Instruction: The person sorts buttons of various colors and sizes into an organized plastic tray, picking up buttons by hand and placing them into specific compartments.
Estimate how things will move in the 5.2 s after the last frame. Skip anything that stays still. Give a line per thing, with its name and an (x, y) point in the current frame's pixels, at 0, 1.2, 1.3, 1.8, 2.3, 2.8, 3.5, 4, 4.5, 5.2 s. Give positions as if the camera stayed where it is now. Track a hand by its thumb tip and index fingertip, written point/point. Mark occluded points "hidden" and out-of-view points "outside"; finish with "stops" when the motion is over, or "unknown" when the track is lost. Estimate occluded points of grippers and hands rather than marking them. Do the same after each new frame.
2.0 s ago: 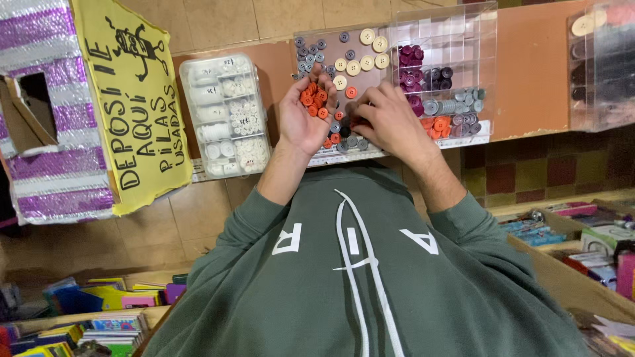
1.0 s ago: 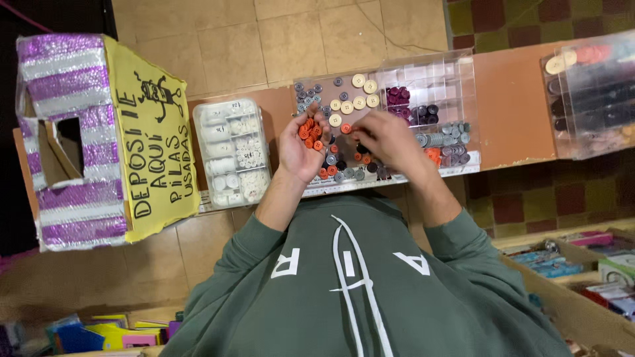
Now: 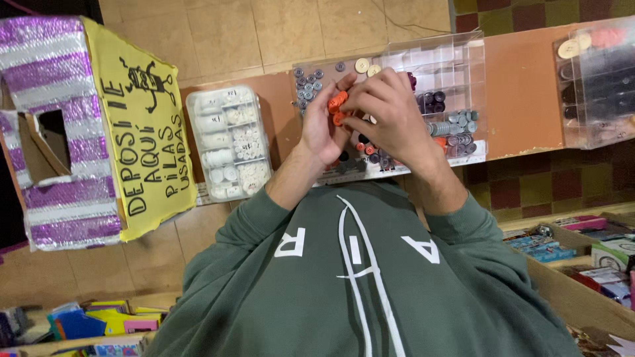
handful of orange buttons: (337, 106) (312, 105) (311, 111) (309, 114) (319, 117) (319, 112) (316, 105) (318, 107) (327, 108) (312, 120)
left hand: (331, 82)/(352, 75) (300, 85)/(314, 78) (298, 85)/(314, 77) (300, 91)/(315, 80) (310, 92)/(326, 84) (308, 87)/(323, 82) (308, 80)/(320, 76) (310, 81)/(322, 76) (316, 84)/(331, 79) (308, 97)/(316, 101)
right hand: (341, 116)/(344, 107) (378, 136)/(390, 131) (377, 133)/(387, 128) (358, 132)/(366, 123) (353, 109)/(361, 96) (360, 157)/(354, 141) (370, 150)/(361, 145) (369, 150)/(364, 144) (339, 123)/(338, 117) (366, 155)/(369, 148)

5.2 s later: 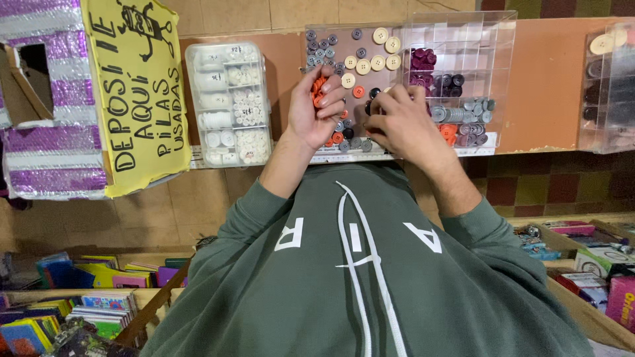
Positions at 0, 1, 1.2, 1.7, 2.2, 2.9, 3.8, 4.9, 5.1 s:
handful of orange buttons: (319, 91) (386, 97) (389, 109) (386, 109) (343, 105) (382, 102) (425, 87) (479, 80) (476, 78)
small orange button: hidden (520, 99) (522, 101) (527, 89) hidden hidden (533, 76) hidden hidden
left hand: (318, 66)/(326, 71) (388, 71)/(393, 81) (386, 84)/(392, 97) (370, 85)/(384, 84) (325, 83)/(333, 77) (372, 75)/(385, 74) (405, 64)/(431, 37) (473, 54)/(501, 31) (469, 51)/(499, 29)
right hand: (372, 136)/(375, 128) (513, 102)/(519, 94) (517, 104)/(520, 93) (521, 93)/(525, 86) (530, 75)/(532, 68) (523, 79)/(528, 73) (534, 77)/(533, 72) (504, 80)/(502, 72) (502, 75)/(505, 68)

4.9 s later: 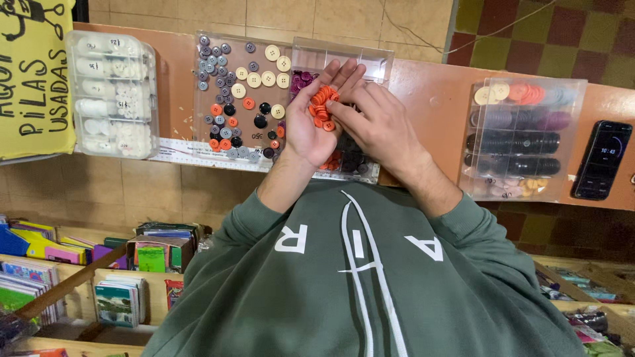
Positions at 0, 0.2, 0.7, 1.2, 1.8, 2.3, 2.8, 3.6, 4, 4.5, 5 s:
handful of orange buttons: (323, 107) (323, 105) (307, 94) (323, 118) (304, 98) (297, 86) (300, 78) (298, 83) (305, 84) stops
left hand: (319, 81)/(340, 64) (318, 78)/(339, 62) (295, 68)/(309, 48) (307, 93)/(322, 71) (293, 78)/(310, 55) (290, 65)/(304, 46) (293, 53)/(308, 35) (292, 61)/(303, 41) (297, 49)/(322, 23) (298, 56)/(328, 31) (305, 59)/(334, 36)
right hand: (333, 111)/(331, 103) (334, 106)/(337, 100) (378, 119)/(381, 110) (366, 125)/(374, 114) (306, 120)/(308, 104) (302, 101)/(303, 92) (341, 102)/(348, 91) (368, 124)/(376, 116) (344, 108)/(352, 92) (314, 82)/(316, 66) (325, 77)/(328, 74)

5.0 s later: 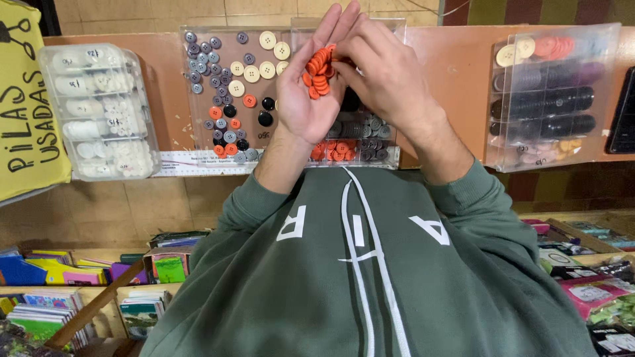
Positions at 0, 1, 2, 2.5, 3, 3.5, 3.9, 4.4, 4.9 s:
handful of orange buttons: (319, 72) (325, 75) (325, 77) (309, 78) (317, 78) (327, 85) (333, 90) (332, 85) (323, 83)
left hand: (312, 40)/(340, 8) (317, 41)/(345, 9) (320, 40)/(352, 10) (303, 44)/(328, 11) (317, 48)/(340, 15) (329, 52)/(355, 25) (336, 56)/(360, 34) (330, 48)/(362, 31) (317, 46)/(348, 24)
right hand: (337, 58)/(341, 54) (340, 81)/(352, 48) (336, 77)/(347, 66) (379, 107)/(382, 84) (345, 84)/(356, 66) (333, 69)/(334, 61) (344, 67)/(341, 60) (366, 85)/(369, 69) (387, 103)/(392, 84)

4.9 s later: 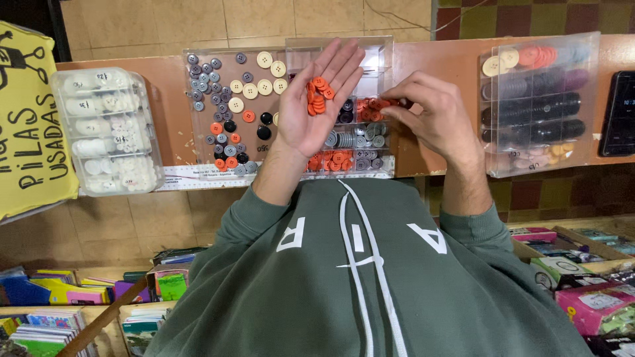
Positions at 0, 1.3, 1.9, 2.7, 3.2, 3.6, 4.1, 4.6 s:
handful of orange buttons: (319, 96) (325, 97) (329, 100) (347, 104) (344, 102) (340, 106) (321, 94) (316, 91)
left hand: (312, 62)/(341, 42) (322, 62)/(349, 36) (326, 64)/(354, 41) (347, 79)/(372, 62) (346, 74)/(371, 56) (344, 73)/(370, 57) (319, 61)/(347, 44) (304, 58)/(333, 34)
right hand: (381, 113)/(385, 96) (335, 80)/(327, 69) (362, 103)/(364, 91) (370, 96)/(370, 94) (357, 98)/(362, 78) (348, 92)/(351, 80) (386, 107)/(392, 98) (368, 114)/(373, 98)

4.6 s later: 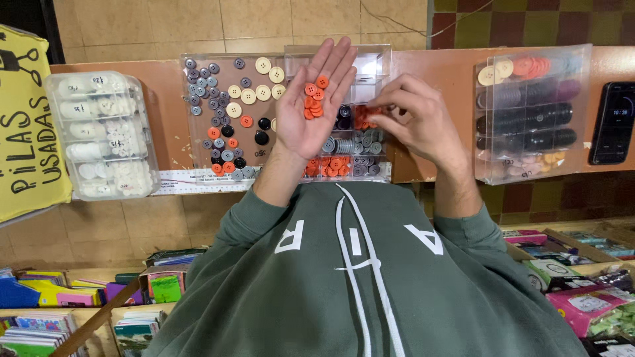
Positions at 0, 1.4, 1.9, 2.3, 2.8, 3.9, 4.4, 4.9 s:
handful of orange buttons: (315, 97) (316, 104) (322, 108) (324, 107) (324, 107) (327, 113) (339, 122) (338, 139)
left hand: (303, 65)/(332, 41) (309, 65)/(338, 42) (312, 68)/(345, 45) (321, 67)/(352, 44) (322, 69)/(350, 45) (313, 73)/(342, 43) (327, 88)/(347, 52) (323, 110)/(341, 76)
right hand: (366, 121)/(371, 105) (372, 115)/(372, 106) (362, 119)/(368, 100) (328, 119)/(326, 100) (329, 114)/(331, 108) (366, 117)/(373, 98) (357, 134)/(360, 122) (360, 145)/(361, 134)

